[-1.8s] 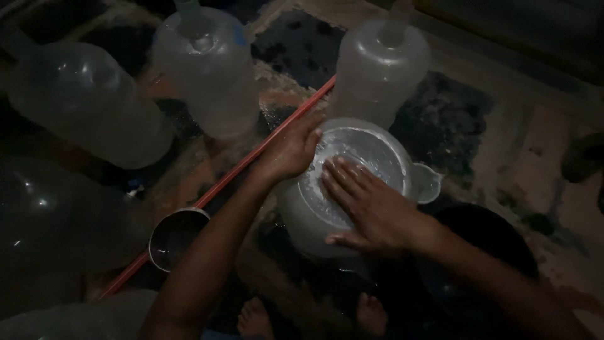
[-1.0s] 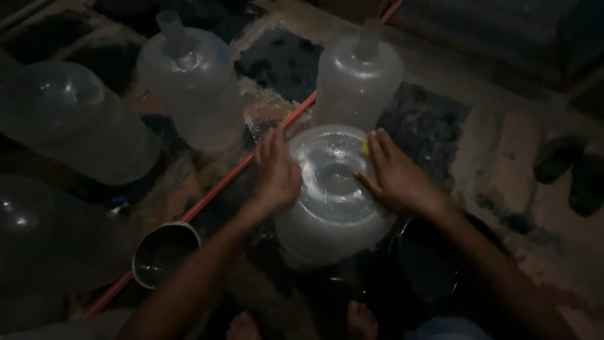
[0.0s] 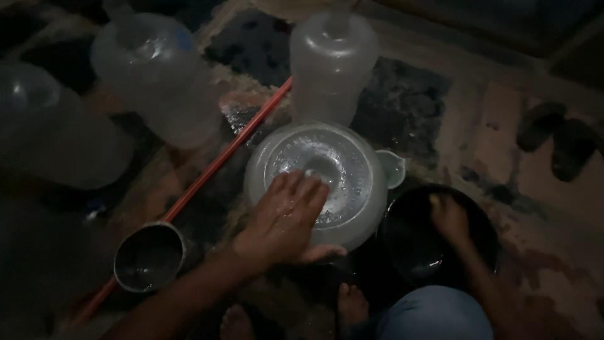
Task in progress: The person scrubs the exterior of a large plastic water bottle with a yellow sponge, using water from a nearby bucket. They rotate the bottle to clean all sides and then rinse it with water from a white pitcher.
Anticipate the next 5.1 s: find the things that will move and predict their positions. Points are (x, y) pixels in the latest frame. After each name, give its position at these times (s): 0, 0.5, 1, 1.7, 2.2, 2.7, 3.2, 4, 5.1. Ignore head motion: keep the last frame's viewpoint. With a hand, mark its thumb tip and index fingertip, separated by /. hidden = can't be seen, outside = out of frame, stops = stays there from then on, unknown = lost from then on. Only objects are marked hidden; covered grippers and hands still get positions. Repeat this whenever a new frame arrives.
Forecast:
large clear plastic water bottle: (316, 189) (320, 189) (333, 192) (333, 200) (319, 196) (325, 185) (325, 184) (311, 177) (331, 198)
yellow sponge: (435, 200) (430, 183) (379, 178) (278, 168) (337, 126) (324, 167) (379, 97) hidden (376, 169)
left hand: (340, 255)/(324, 185) (348, 253)/(331, 179) (350, 275)/(361, 219) (352, 281)/(367, 226) (287, 261)/(309, 189) (320, 245)/(314, 180) (309, 246)/(328, 177) (281, 225)/(300, 181) (310, 186)/(297, 140)
right hand: (431, 199)/(436, 194) (442, 181)/(428, 169) (277, 180)/(255, 149) (293, 193)/(268, 173) (346, 150)/(345, 117) (344, 176)/(333, 168) (385, 94)/(373, 97) (368, 108)/(367, 127) (394, 192)/(389, 169)

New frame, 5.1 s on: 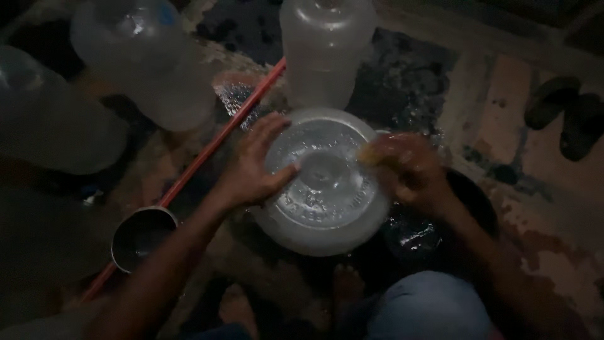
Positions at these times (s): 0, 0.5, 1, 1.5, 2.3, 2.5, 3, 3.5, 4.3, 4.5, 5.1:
large clear plastic water bottle: (319, 183) (330, 185) (320, 190) (316, 183) (308, 185) (309, 183) (312, 183) (313, 184) (276, 162) (279, 164) (286, 175)
yellow sponge: (367, 154) (338, 144) (311, 135) (329, 170) (312, 189) (316, 167) (293, 193) (362, 108) (370, 131) (357, 132) (311, 130)
left hand: (297, 171)/(285, 123) (285, 137)/(272, 107) (284, 148)/(270, 112) (281, 142)/(272, 118) (282, 144)/(272, 120) (283, 143)/(271, 120) (279, 142)/(268, 119) (284, 154)/(264, 118) (235, 133)/(228, 109) (242, 133)/(229, 103) (245, 141)/(243, 111)
right hand: (385, 178)/(381, 154) (287, 168)/(281, 123) (317, 142)/(315, 102) (331, 184)/(315, 149) (327, 186)/(315, 176) (327, 166)/(322, 162) (312, 198)/(293, 180) (370, 115)/(368, 104) (376, 132)/(370, 125) (370, 131)/(364, 124) (307, 196)/(303, 142)

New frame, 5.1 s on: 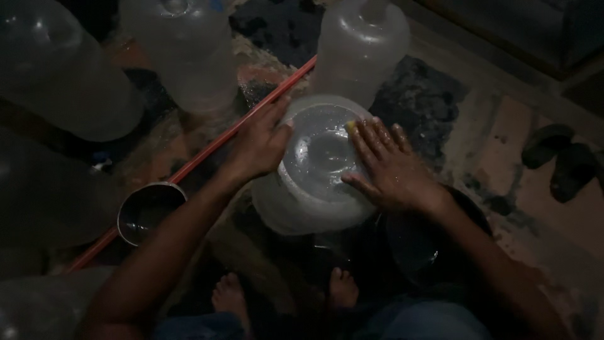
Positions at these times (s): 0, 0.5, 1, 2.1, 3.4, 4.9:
large clear plastic water bottle: (319, 166) (323, 183) (329, 186) (316, 166) (301, 157) (313, 163)
yellow sponge: (352, 127) (334, 132) (316, 138) (308, 150) hidden (325, 124)
left hand: (288, 127)/(286, 98) (293, 124)/(303, 112) (302, 119)/(305, 115) (284, 123)/(281, 94) (267, 107)/(259, 88) (277, 117)/(282, 97)
right hand: (338, 189)/(342, 137) (305, 161)/(331, 106) (302, 217)/(303, 156) (318, 166)/(308, 152) (377, 124)/(375, 141) (333, 133)/(329, 114)

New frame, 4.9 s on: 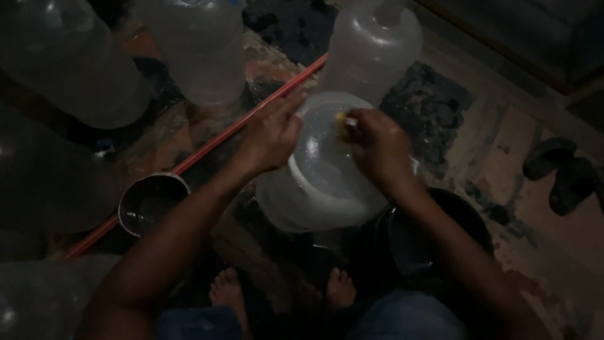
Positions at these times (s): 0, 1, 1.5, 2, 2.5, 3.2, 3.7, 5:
large clear plastic water bottle: (327, 163) (323, 165) (325, 167) (325, 178) (326, 177) (324, 178) (324, 168) (314, 153)
yellow sponge: (343, 126) (348, 115) (312, 153) (306, 170) (299, 187) (344, 184) (327, 153) hidden
left hand: (294, 115)/(298, 96) (297, 112)/(297, 98) (296, 108)/(298, 98) (292, 110)/(302, 105) (294, 122)/(298, 105) (292, 115)/(298, 108) (287, 111)/(292, 100) (270, 95)/(269, 104)
right hand: (349, 135)/(347, 115) (356, 133)/(351, 114) (332, 176)/(318, 161) (297, 177)/(292, 156) (318, 200)/(312, 185) (358, 190)/(348, 189) (336, 169)/(327, 158) (400, 118)/(398, 138)

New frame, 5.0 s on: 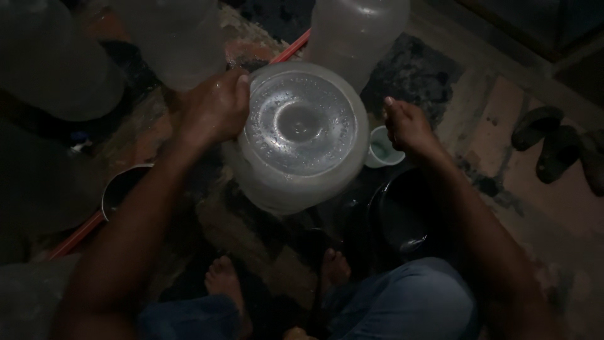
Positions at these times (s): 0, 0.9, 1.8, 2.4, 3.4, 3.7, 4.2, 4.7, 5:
large clear plastic water bottle: (296, 138) (296, 136) (288, 207) (299, 168) (304, 142) (323, 160) (318, 162) (324, 163) (336, 167)
yellow sponge: hidden hidden (354, 188) (365, 159) hidden hidden (331, 141) (355, 138) (367, 137)
left hand: (243, 75)/(244, 86) (254, 95)/(235, 71) (240, 211)/(225, 180) (258, 169)/(243, 148) (271, 164)/(245, 136) (296, 175)/(271, 143) (333, 141)/(311, 107) (345, 146)/(324, 115) (365, 175)/(364, 139)
right hand: (388, 97)/(386, 118) (369, 100)/(345, 102) (356, 176)/(337, 171) (366, 163)/(360, 151) (416, 197)/(415, 196) (387, 201)/(382, 203) (316, 185)/(329, 153) (321, 192)/(334, 165) (365, 144)/(365, 127)

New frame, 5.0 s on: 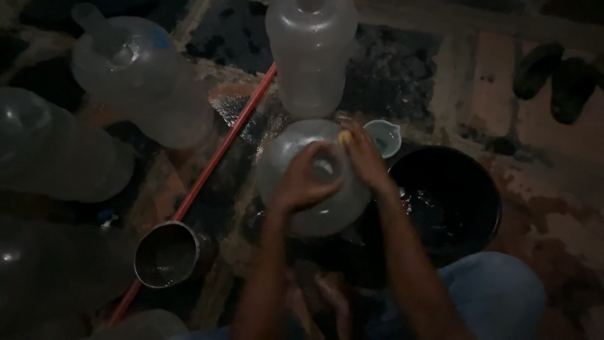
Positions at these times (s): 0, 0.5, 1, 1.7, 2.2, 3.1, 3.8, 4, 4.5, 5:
large clear plastic water bottle: (314, 178) (267, 209) (262, 215) (275, 180) (266, 191) (258, 214) (279, 178) (264, 183) (283, 174) (273, 181)
yellow sponge: (344, 138) (301, 167) (262, 179) (278, 177) (289, 176) (242, 174) hidden hidden hidden hidden
left hand: (342, 177)/(331, 145) (190, 209)/(170, 206) (165, 247)/(158, 231) (289, 137)/(258, 129) (234, 195)/(210, 182) (181, 232)/(163, 222) (275, 152)/(268, 137) (247, 155)/(244, 137) (237, 177)/(211, 152) (280, 158)/(250, 134)
right hand: (344, 145)/(341, 130) (303, 177)/(298, 163) (293, 187)/(286, 172) (289, 222)/(290, 189) (312, 180)/(315, 158) (255, 213)/(250, 184) (320, 202)/(307, 190) (404, 164)/(399, 156) (414, 178)/(410, 172) (283, 236)/(286, 203)

